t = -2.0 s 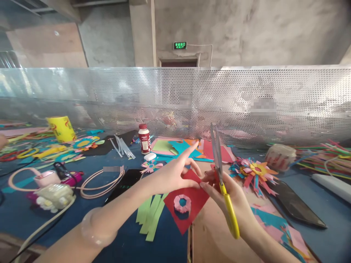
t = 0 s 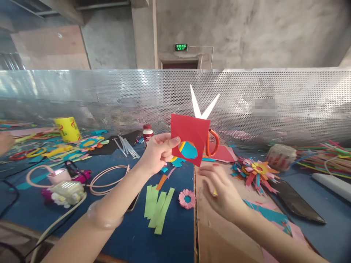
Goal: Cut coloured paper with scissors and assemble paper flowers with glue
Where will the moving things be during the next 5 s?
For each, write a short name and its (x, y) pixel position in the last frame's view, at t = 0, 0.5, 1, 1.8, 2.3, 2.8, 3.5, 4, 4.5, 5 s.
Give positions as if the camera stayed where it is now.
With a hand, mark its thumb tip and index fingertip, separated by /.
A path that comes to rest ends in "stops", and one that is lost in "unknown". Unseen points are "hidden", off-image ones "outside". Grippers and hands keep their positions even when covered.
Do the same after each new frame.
scissors with yellow and red handles: (202, 124) (181, 120) (181, 122) (183, 122) (191, 129) (220, 129) (226, 168) (224, 171) (220, 175) (216, 175)
red paper with a round hole: (190, 138) (174, 131) (174, 132) (176, 134) (189, 142) (184, 146) (172, 198) (178, 160) (190, 177) (195, 182)
narrow pink paper strip: (171, 172) (171, 172) (171, 172) (175, 173) (177, 176) stops
left hand: (180, 140)/(175, 146) (167, 132)/(160, 141) (168, 132)/(158, 141) (169, 134)/(163, 141) (181, 145)/(178, 149) (172, 148)/(174, 145) (171, 193)/(168, 191) (173, 158)/(176, 158) (192, 171)/(189, 172) (198, 174)/(196, 177)
right hand: (205, 180)/(196, 174) (177, 184)/(162, 181) (187, 177)/(172, 174) (194, 169)/(182, 166) unknown

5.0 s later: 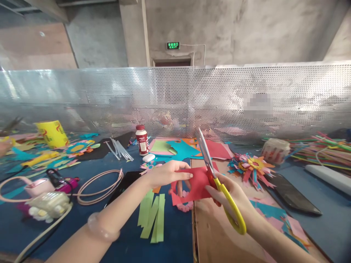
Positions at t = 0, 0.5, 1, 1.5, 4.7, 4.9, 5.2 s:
scissors with yellow and red handles: (213, 175) (223, 171) (218, 172) (211, 165) (223, 171) (219, 173) (214, 177)
red paper with a round hole: (192, 185) (199, 171) (177, 146) (188, 166) (186, 154) (183, 154) (180, 146)
left hand: (194, 176)/(192, 178) (202, 179)/(202, 182) (182, 152)/(183, 153) (192, 175)/(190, 176) (192, 159)/(188, 157) (188, 159)/(184, 155) (186, 154)/(182, 153)
right hand: (205, 186)/(206, 185) (211, 179)/(216, 178) (209, 178)/(212, 175) (208, 177)/(208, 176) (216, 177)/(216, 178) unknown

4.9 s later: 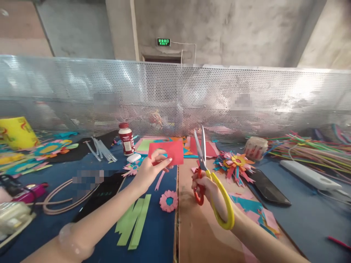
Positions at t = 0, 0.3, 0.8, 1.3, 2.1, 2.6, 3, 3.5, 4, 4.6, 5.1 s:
scissors with yellow and red handles: (202, 172) (197, 177) (193, 182) (193, 182) (193, 183) (194, 182) (193, 182) (194, 182) (191, 179) (191, 181) (186, 177)
red paper with a round hole: (167, 153) (162, 146) (165, 147) (164, 147) (164, 147) (165, 147) (166, 147) (167, 147) (166, 146) (169, 151) (165, 148)
left hand: (171, 159)/(168, 155) (168, 154)/(164, 153) (174, 154)/(169, 158) (174, 154)/(169, 159) (174, 154)/(170, 160) (175, 154)/(172, 159) (175, 152)/(171, 157) (173, 148)/(171, 157) (172, 147)/(169, 156) (173, 152)/(171, 161) (170, 149)/(169, 157)

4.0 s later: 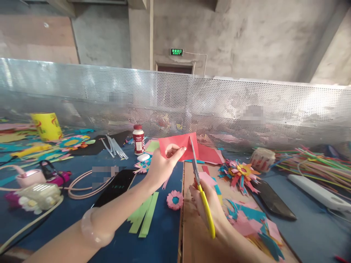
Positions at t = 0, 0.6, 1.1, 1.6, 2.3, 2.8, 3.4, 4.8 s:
scissors with yellow and red handles: (198, 181) (198, 183) (193, 178) (185, 171) (188, 176) (189, 183) (203, 176) (195, 182)
red paper with a round hole: (179, 148) (181, 152) (178, 150) (169, 148) (171, 154) (161, 153) (163, 162) (177, 141)
left hand: (184, 149)/(181, 157) (185, 154)/(182, 162) (182, 151)/(180, 157) (175, 150)/(170, 154) (178, 156)/(174, 161) (168, 155)/(163, 158) (168, 167)/(163, 168) (184, 143)/(183, 147)
right hand: (191, 187)/(193, 193) (187, 190)/(190, 193) (185, 181)/(188, 188) (181, 176)/(183, 186) (182, 175)/(184, 193) (185, 185)/(192, 200) (198, 178)/(202, 191) (188, 186)/(190, 192)

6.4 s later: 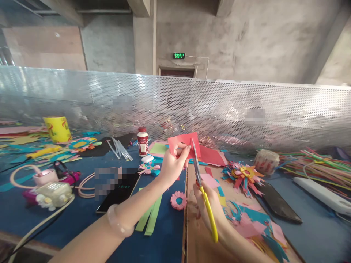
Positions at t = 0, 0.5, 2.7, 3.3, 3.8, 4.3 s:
scissors with yellow and red handles: (200, 183) (201, 187) hidden (214, 173) stops
red paper with a round hole: (184, 146) (184, 148) (173, 161) (199, 180) (200, 183) (200, 183)
left hand: (191, 147)/(189, 152) (190, 143)/(189, 153) (181, 158)/(180, 164) (205, 168)/(200, 174) (180, 180)/(185, 178) (182, 177)/(184, 179)

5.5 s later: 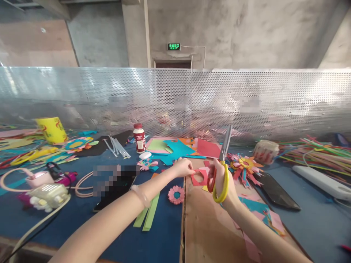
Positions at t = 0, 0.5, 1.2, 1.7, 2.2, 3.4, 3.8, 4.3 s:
scissors with yellow and red handles: (223, 161) (217, 164) (210, 168) (194, 174) (193, 178) stops
red paper with a round hole: (200, 176) (184, 167) (185, 165) (161, 137) (167, 139) (171, 142) stops
left hand: (194, 172)/(191, 172) (180, 157)/(178, 158) (190, 170)/(186, 173) (170, 142)/(169, 146) (175, 146)/(173, 148) (178, 149)/(176, 152) stops

